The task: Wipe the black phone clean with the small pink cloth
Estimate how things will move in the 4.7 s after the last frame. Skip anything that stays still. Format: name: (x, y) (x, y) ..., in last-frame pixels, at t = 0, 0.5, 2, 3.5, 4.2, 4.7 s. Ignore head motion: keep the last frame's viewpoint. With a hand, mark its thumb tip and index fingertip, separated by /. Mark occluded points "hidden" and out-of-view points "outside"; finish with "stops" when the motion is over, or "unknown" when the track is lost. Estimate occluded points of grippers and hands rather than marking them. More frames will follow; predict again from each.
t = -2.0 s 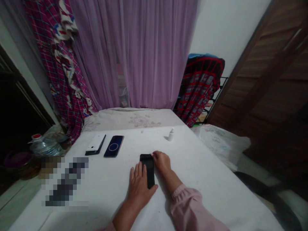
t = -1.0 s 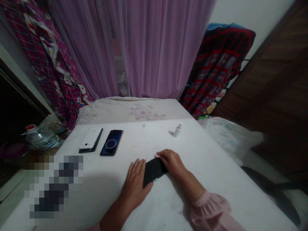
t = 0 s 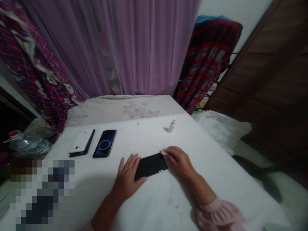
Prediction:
small pink cloth: (164, 153) (161, 163) (158, 161) (153, 156) (143, 162) (156, 159)
right hand: (167, 152)/(163, 151) (164, 164)/(159, 165) (161, 162)/(156, 163) (156, 155)/(152, 156) (144, 163)/(140, 164) (160, 159)/(155, 159)

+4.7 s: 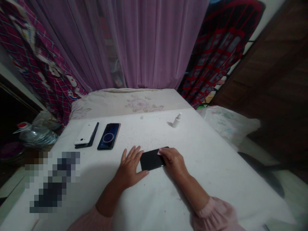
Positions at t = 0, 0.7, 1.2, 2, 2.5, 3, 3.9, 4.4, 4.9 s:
black phone: (155, 159) (157, 158) (157, 158) (156, 158) (153, 153) stops
small pink cloth: (160, 153) (152, 165) (177, 149) (168, 149) (166, 144) (160, 154) (147, 149) (165, 145) (161, 148)
left hand: (146, 170)/(143, 152) (146, 168)/(144, 152) (144, 166)/(144, 150) (143, 159)/(143, 150) (140, 157)/(138, 148) (140, 157)/(140, 148) (141, 156)/(141, 148) (141, 156)/(141, 148) (146, 163)/(143, 148)
right hand: (163, 153)/(158, 153) (155, 167)/(150, 166) (181, 151)/(176, 148) (172, 153)/(166, 150) (169, 146)/(164, 144) (164, 156)/(158, 155) (149, 149)/(145, 147) (166, 143)/(164, 144) (165, 149)/(162, 144)

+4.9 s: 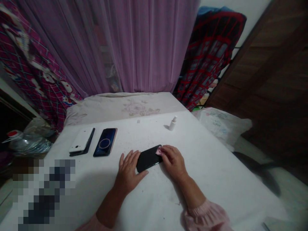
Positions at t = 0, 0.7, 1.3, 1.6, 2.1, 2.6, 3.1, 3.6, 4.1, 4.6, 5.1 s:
black phone: (149, 158) (152, 153) (154, 150) (154, 150) (153, 150) (155, 150) (153, 150) (154, 149) (152, 150) stops
small pink cloth: (159, 151) (158, 145) (159, 145) (160, 148) (161, 146) (163, 148) (160, 142) (148, 148) (143, 149) (143, 148) (147, 149)
left hand: (144, 168)/(141, 153) (145, 160)/(144, 145) (151, 157)/(147, 143) (150, 157)/(147, 143) (150, 157)/(147, 143) (151, 156)/(147, 143) (150, 151)/(149, 144) (147, 144)/(148, 144) (144, 147)/(144, 146) (142, 150)/(144, 147) (145, 150)/(148, 149)
right hand: (163, 153)/(160, 148) (159, 144)/(156, 143) (161, 146)/(158, 147) (163, 148)/(161, 150) (162, 147)/(158, 143) (164, 149)/(163, 150) (163, 141)/(161, 139) (158, 148)/(155, 149) (161, 146)/(156, 141) (158, 156)/(154, 146) (158, 157)/(153, 145)

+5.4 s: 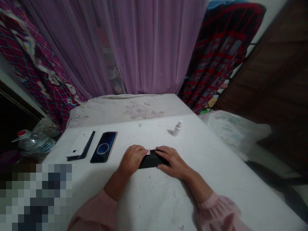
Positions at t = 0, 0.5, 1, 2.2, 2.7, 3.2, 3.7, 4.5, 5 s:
black phone: (153, 159) (152, 156) (151, 156) (148, 157) stops
small pink cloth: (148, 153) (146, 152) (146, 155) (143, 155) (143, 151) (142, 157) (142, 159) (139, 153) (142, 155)
left hand: (146, 153)/(149, 153) (145, 153)/(147, 153) (144, 155)/(147, 156) (141, 154)/(144, 154) (142, 151)/(144, 150) (141, 157)/(143, 156) (142, 158)/(144, 159) (138, 153)/(140, 154) (141, 154)/(143, 155)

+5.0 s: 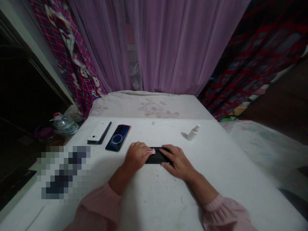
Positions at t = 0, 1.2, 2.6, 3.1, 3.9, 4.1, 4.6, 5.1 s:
black phone: (157, 155) (157, 155) (155, 154) (159, 150) (152, 159) stops
small pink cloth: (152, 151) (153, 150) (140, 144) (145, 146) (144, 142) (144, 141) (145, 141) (149, 145)
left hand: (151, 151)/(153, 152) (152, 150)/(153, 151) (141, 144)/(141, 145) (146, 146)/(146, 147) (145, 142)/(144, 142) (145, 141)/(145, 142) (146, 140)/(146, 141) (149, 145)/(149, 146)
right hand: (162, 162)/(159, 150) (162, 162)/(159, 149) (161, 162)/(159, 150) (161, 158)/(165, 147) (149, 179)/(148, 162) stops

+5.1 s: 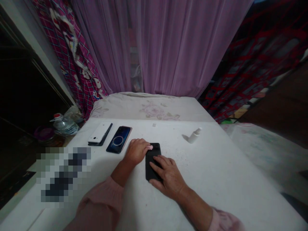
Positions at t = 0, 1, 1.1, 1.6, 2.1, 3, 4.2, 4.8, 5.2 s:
small pink cloth: (150, 148) (154, 145) (154, 148) (157, 146) (156, 143) (159, 147) (153, 143) (148, 145) (148, 156)
left hand: (150, 147)/(150, 148) (155, 145)/(154, 146) (155, 146)/(154, 148) (157, 147)/(158, 148) (159, 143)/(157, 143) (161, 146)/(159, 148) (154, 142)/(152, 145) (149, 144)/(146, 147) (150, 155)/(148, 157)

